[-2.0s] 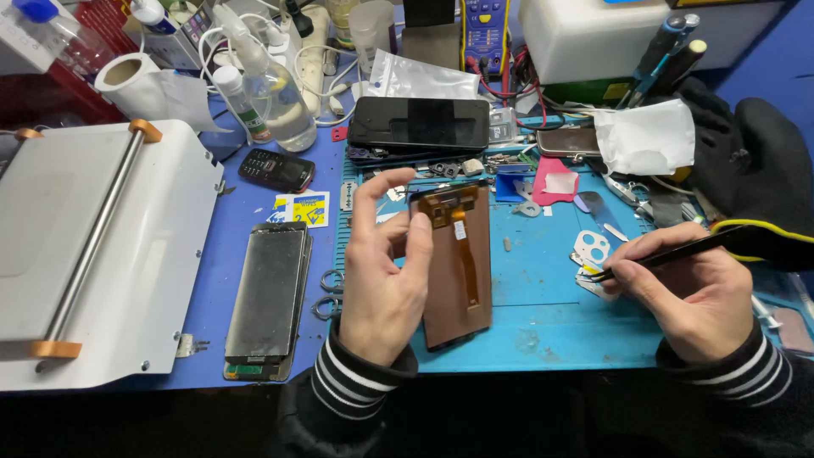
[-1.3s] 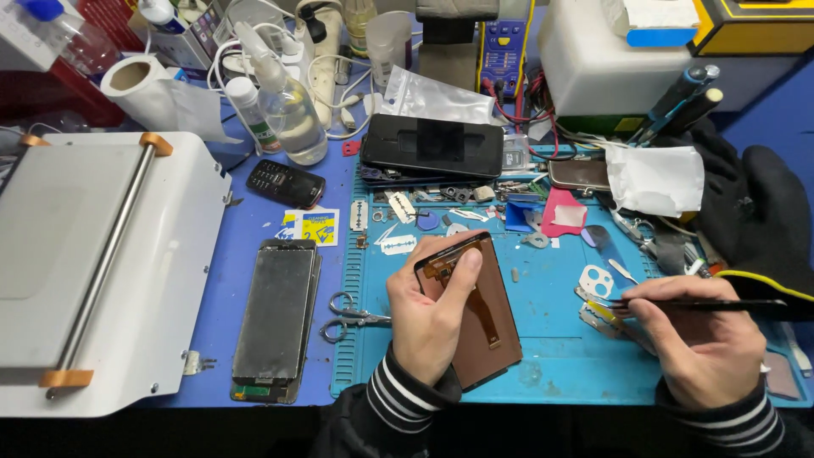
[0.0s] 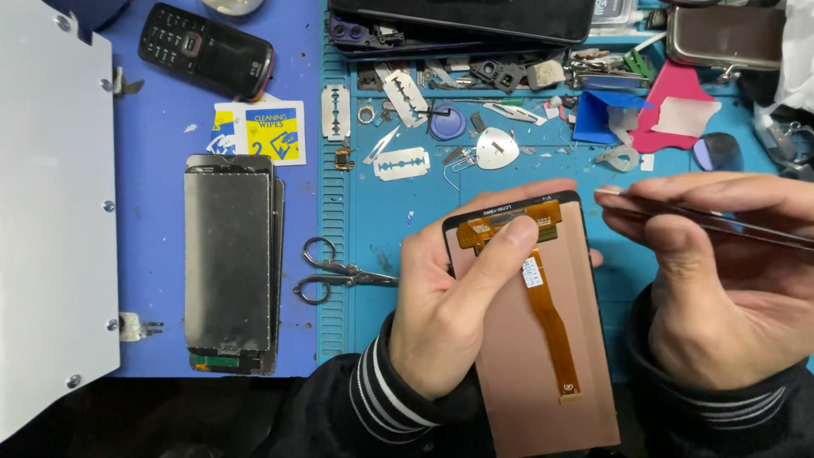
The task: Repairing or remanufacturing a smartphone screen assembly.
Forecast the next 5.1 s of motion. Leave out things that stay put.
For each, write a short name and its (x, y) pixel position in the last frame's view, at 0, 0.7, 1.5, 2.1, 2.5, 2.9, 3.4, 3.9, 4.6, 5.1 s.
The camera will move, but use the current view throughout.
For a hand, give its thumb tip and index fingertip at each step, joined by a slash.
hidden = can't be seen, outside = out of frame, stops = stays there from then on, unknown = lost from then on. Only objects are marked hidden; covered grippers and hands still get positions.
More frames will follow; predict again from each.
copper-backed phone screen with orange flex cable: (537, 324) (515, 308) (525, 312) (515, 320) (522, 314) (519, 313) (517, 325) (515, 334) (516, 323) (515, 325)
black curved tweezers: (719, 223) (662, 229) (676, 236) (685, 236) (682, 230) (677, 226) (682, 228) (686, 225) (707, 223) (678, 229)
left hand: (530, 225)/(569, 189) (517, 220)/(554, 185) (529, 226)/(572, 202) (524, 226)/(569, 208) (528, 223)/(570, 213) (527, 227)/(563, 221) (531, 237)/(567, 220) (532, 236)/(572, 229) (524, 225)/(564, 222) (527, 228)/(560, 230)
right hand: (665, 203)/(706, 198) (622, 206)/(676, 221) (638, 210)/(695, 235) (642, 220)/(657, 243) (633, 214)/(694, 220) (627, 211)/(684, 218) (647, 208)/(682, 223) (649, 215)/(656, 233) (686, 213)/(725, 206) (629, 218)/(685, 219)

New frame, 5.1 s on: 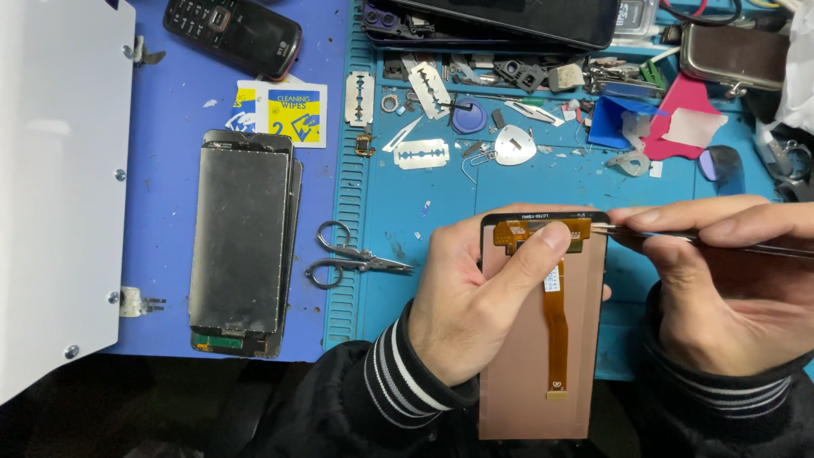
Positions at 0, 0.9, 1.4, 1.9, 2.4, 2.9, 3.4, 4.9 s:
copper-backed phone screen with orange flex cable: (541, 326) (535, 323) (532, 303) (530, 276) (523, 263) (516, 245) (510, 239) (511, 278)
black curved tweezers: (710, 240) (714, 259) (728, 281) (778, 374) outside outside outside outside
thin clear film strip: hidden hidden hidden hidden (621, 380) (616, 421) (611, 426) (704, 346)
left hand: (563, 230)/(593, 234) (575, 233)/(584, 225) (566, 221)/(571, 207) (575, 210)/(575, 191) (593, 199)/(590, 199) (584, 191)/(578, 189) (562, 202)/(559, 179) (584, 250)/(589, 253)
right hand: (658, 226)/(718, 231) (658, 233)/(655, 249) (643, 242)/(651, 276) (646, 323)/(717, 343) (674, 419)/(722, 438) outside outside (768, 354)/outside

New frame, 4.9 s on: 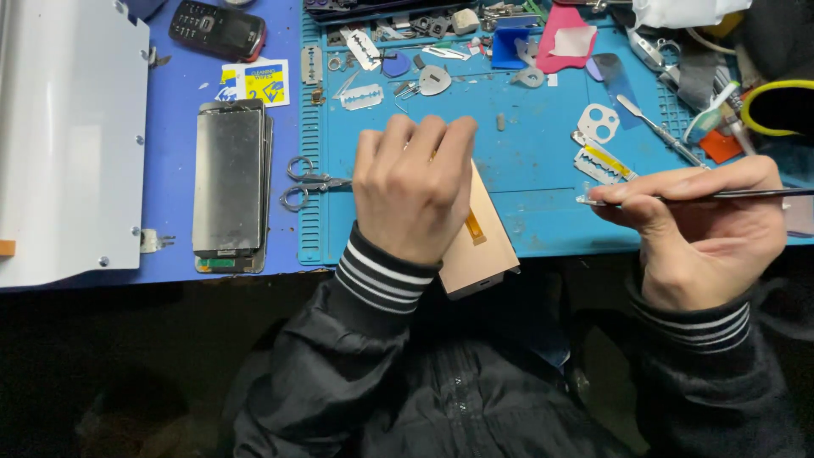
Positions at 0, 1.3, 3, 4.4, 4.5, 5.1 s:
black curved tweezers: (700, 197) hidden (558, 181) stops
left hand: (464, 133)/(463, 130) (328, 322)/(385, 286) (520, 329)/(484, 352) (428, 165)/(435, 146) (430, 160)/(431, 160) (415, 142)/(412, 139)
right hand: (625, 182)/(683, 186) (678, 198)/(653, 211) (520, 331)/(504, 316) unknown

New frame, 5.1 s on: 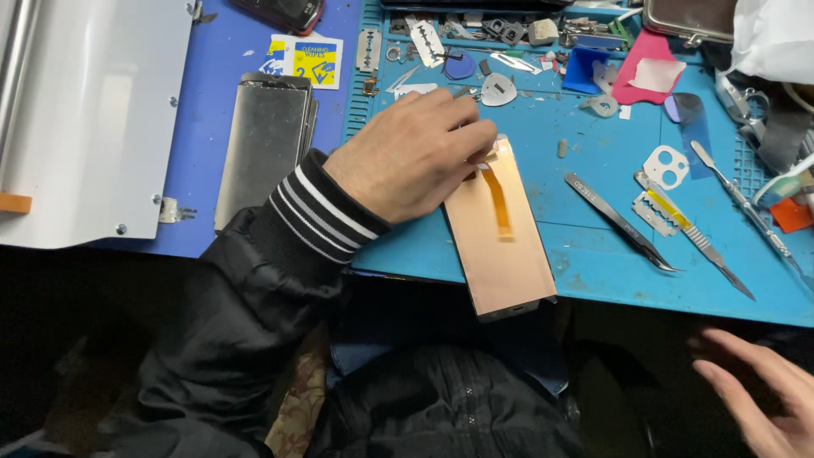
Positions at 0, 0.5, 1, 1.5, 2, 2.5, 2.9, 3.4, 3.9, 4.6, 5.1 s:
copper-backed phone screen with orange flex cable: (495, 229) (495, 229) (473, 223) (477, 217) (477, 217) (477, 217) (477, 217) (477, 217) (471, 199) (470, 212) (470, 212)
left hand: (479, 154)/(477, 151) (470, 159)/(473, 167) (451, 174)/(477, 167) (437, 167)/(453, 162) (436, 129)/(451, 136) (446, 150)/(471, 120) (454, 196)/(465, 162) (468, 228)/(447, 176) (470, 230)/(447, 222) (486, 250)/(468, 241) (478, 249)/(467, 241)
right hand: (700, 365)/(704, 327) (601, 232)/(594, 210) (597, 222)/(593, 207) (600, 215)/(596, 203) (597, 216)/(596, 203) (599, 215)/(596, 203) (601, 217)/(595, 205) (593, 212)/(592, 200) (609, 192)/(607, 184) outside outside

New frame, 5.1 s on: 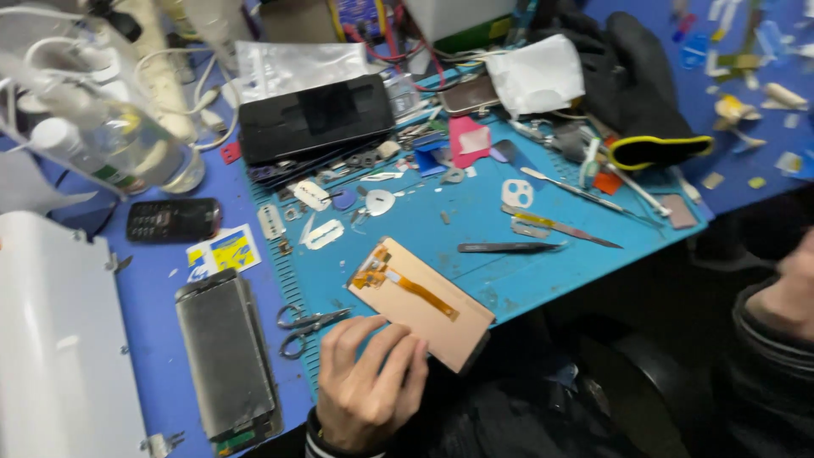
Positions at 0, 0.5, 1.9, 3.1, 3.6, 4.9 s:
roll of masking tape: hidden outside (502, 309) (507, 285) (488, 294) hidden
small piece of masking tape: hidden hidden hidden (464, 308) (439, 321) (353, 361)
left hand: (424, 343)/(414, 340) (391, 310)/(388, 319) (477, 347)/(472, 348) (419, 387)/(352, 328) (419, 328)/(417, 331) (355, 364)/(344, 364)
right hand: (785, 234)/(781, 226) outside (494, 353)/(499, 308) (475, 301)/(461, 276) (448, 310)/(440, 295) (773, 391)/(762, 390)

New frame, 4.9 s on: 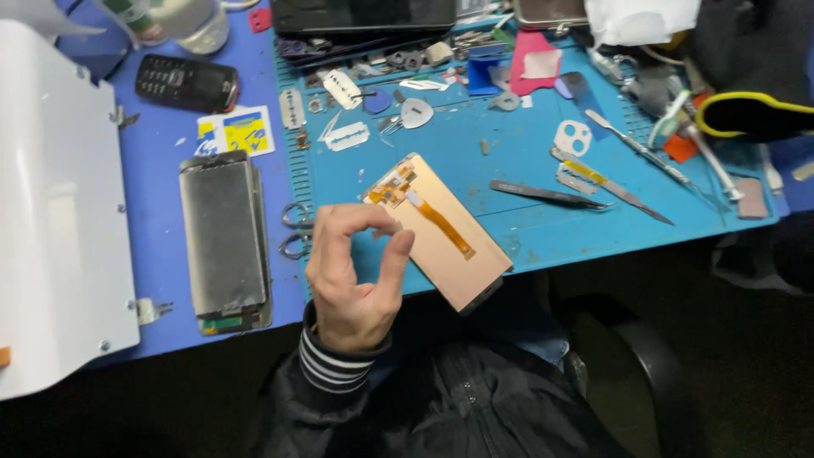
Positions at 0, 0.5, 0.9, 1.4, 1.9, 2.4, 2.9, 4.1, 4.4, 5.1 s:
copper-backed phone screen with orange flex cable: (436, 233) (436, 233) (436, 233) (436, 233) (436, 233) (442, 228) (472, 235) (469, 219) stops
small piece of masking tape: (396, 226) (388, 219) (424, 238) (470, 262) (513, 268) (568, 208) (586, 189) (594, 228) (556, 221) (487, 231)
left hand: (398, 230)/(385, 228) (402, 225)/(369, 212) (415, 236)/(404, 216) (462, 294)/(473, 268) (360, 217)/(387, 188) (449, 202)/(475, 205) (466, 279)/(468, 181) (469, 233)/(468, 180) (444, 208)/(475, 186) (457, 234)/(464, 234)

